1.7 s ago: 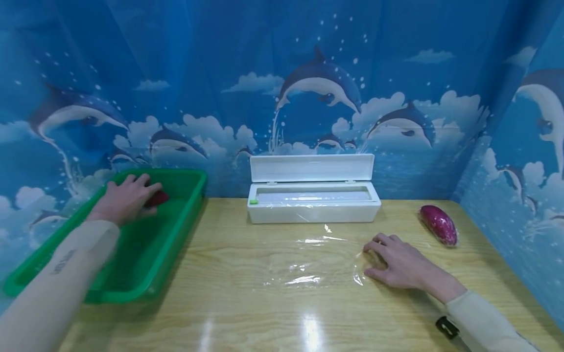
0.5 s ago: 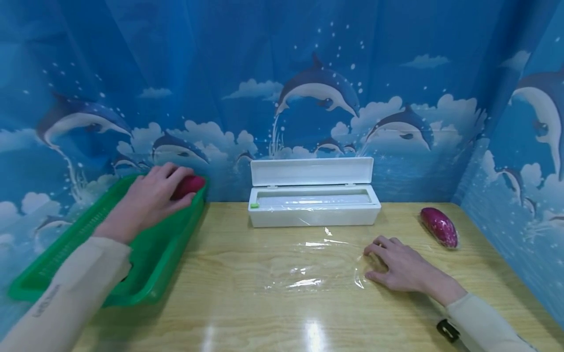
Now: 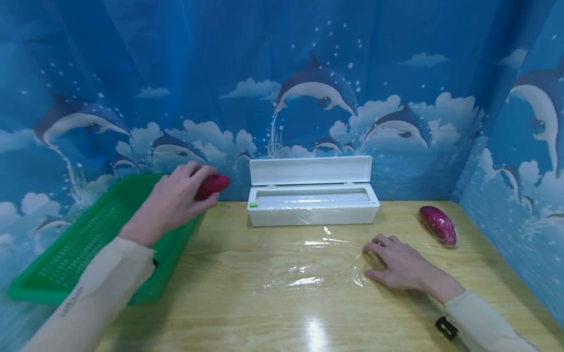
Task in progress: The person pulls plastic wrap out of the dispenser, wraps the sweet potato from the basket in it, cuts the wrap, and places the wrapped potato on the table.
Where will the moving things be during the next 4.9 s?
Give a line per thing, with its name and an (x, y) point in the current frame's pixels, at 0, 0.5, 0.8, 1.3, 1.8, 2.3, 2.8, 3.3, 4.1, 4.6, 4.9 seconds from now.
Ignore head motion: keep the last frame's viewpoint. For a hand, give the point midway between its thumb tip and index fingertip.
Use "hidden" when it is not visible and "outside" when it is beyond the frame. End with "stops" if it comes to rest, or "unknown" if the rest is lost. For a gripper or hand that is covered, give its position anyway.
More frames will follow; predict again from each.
purple sweet potato: (211, 185) (240, 188) (259, 198) (287, 217) (305, 234) (324, 238) (330, 242) (325, 241) stops
clear plastic wrap sheet: (312, 260) (312, 260) (312, 260) (312, 260) (312, 260) (312, 260) (312, 260) (312, 260) (319, 259) (319, 255) (320, 251)
left hand: (216, 186) (247, 192) (264, 201) (292, 219) (312, 234) (330, 239) (338, 243) (322, 242) (261, 290) (262, 283) (262, 270)
right hand: (363, 264) (364, 264) (364, 264) (363, 264) (363, 263) (363, 263) (363, 263) (369, 260) (382, 288) (382, 275) (383, 263)

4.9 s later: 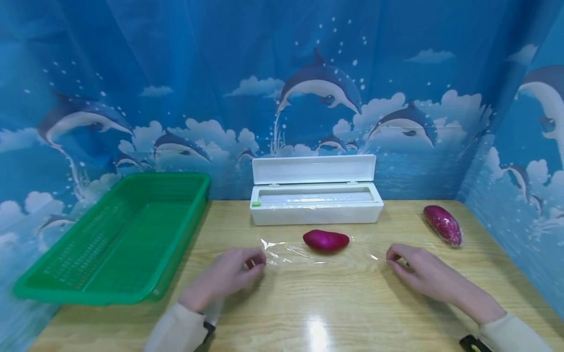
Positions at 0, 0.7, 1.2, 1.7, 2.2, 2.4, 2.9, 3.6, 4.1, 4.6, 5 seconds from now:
purple sweet potato: (326, 241) (326, 241) (326, 241) (327, 240) (324, 235) (325, 235) (323, 233) (319, 230) (318, 228) (315, 232) (297, 232)
clear plastic wrap sheet: (324, 251) (322, 236) (319, 234) (326, 238) (322, 235) (323, 235) (322, 233) (317, 230) (316, 228) (311, 231) (294, 232)
left hand: (264, 269) (266, 227) (269, 213) (324, 242) (320, 238) (320, 238) (317, 235) (313, 230) (313, 228) (292, 217) (259, 200)
right hand: (387, 264) (377, 229) (374, 229) (374, 230) (367, 232) (347, 238) (334, 235) (324, 230) (327, 227) (333, 229) (326, 222)

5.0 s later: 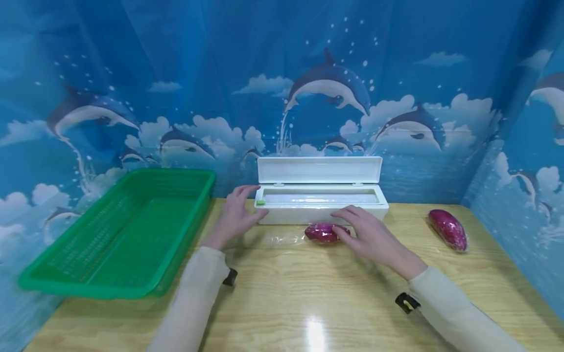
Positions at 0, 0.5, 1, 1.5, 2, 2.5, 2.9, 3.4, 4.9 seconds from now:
green cutter slider: (260, 202) (260, 202) (260, 202) (259, 202) (265, 202) (271, 201) (283, 202) (296, 203) (324, 203)
right hand: (331, 223) (293, 202) (264, 201) (258, 202) (262, 205) (269, 204) (281, 205) (295, 205) (323, 206)

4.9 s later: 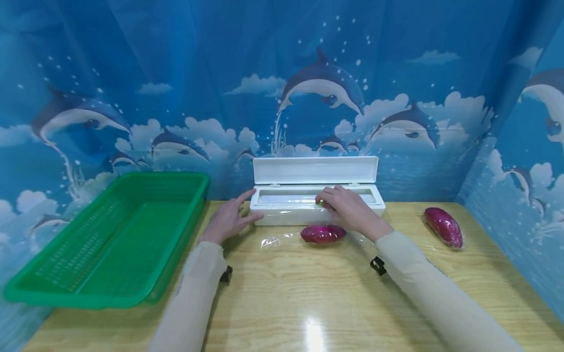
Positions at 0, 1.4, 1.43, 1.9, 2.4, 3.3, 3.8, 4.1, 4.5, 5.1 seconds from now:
clear plastic wrap sheet: (320, 233) (320, 233) (320, 233) (320, 233) (320, 233) (320, 233) (320, 233) (320, 233) (325, 235) (335, 237)
green cutter slider: (320, 203) (351, 204) (351, 204) (351, 204) (353, 204) (374, 203) (382, 202) stops
right hand: (319, 206) (350, 205) (350, 205) (350, 205) (351, 206) (376, 206) (375, 205) (366, 210) (372, 237) (373, 236)

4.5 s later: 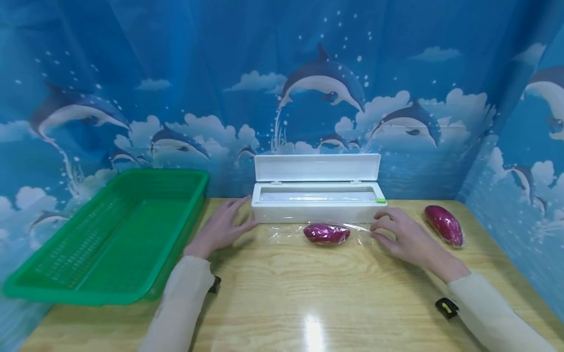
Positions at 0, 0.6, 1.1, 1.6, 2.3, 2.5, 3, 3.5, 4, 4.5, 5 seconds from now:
purple sweet potato: (327, 234) (329, 233) (328, 241) (328, 241) (324, 244) (323, 247) (317, 253) (317, 247) (318, 249) (316, 245) (361, 232)
clear plastic wrap sheet: (324, 233) (332, 233) (330, 240) (328, 241) (318, 244) (319, 246) (317, 252) (317, 247) (318, 249) (316, 245) (361, 232)
left hand: (254, 207) (327, 230) (325, 242) (324, 237) (275, 245) (278, 234) (306, 234) (309, 245) (311, 245) (310, 242) (289, 211)
right hand: (372, 235) (373, 234) (367, 236) (338, 241) (335, 247) (333, 249) (322, 254) (326, 247) (322, 251) (322, 245) (370, 232)

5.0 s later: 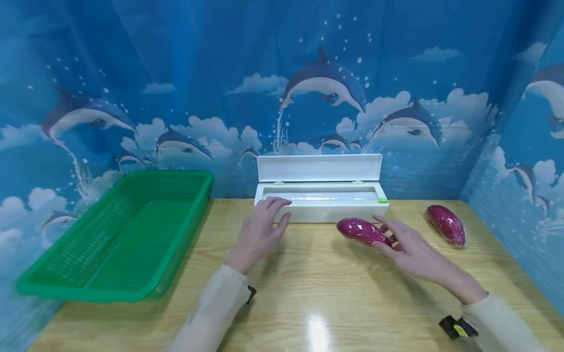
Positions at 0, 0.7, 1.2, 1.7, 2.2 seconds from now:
purple sweet potato: (362, 232) (425, 217) (419, 223) (420, 225) hidden
clear plastic wrap sheet: (362, 232) (425, 217) (419, 223) (420, 225) hidden
right hand: (372, 231) (434, 225) (422, 223) (421, 226) unknown

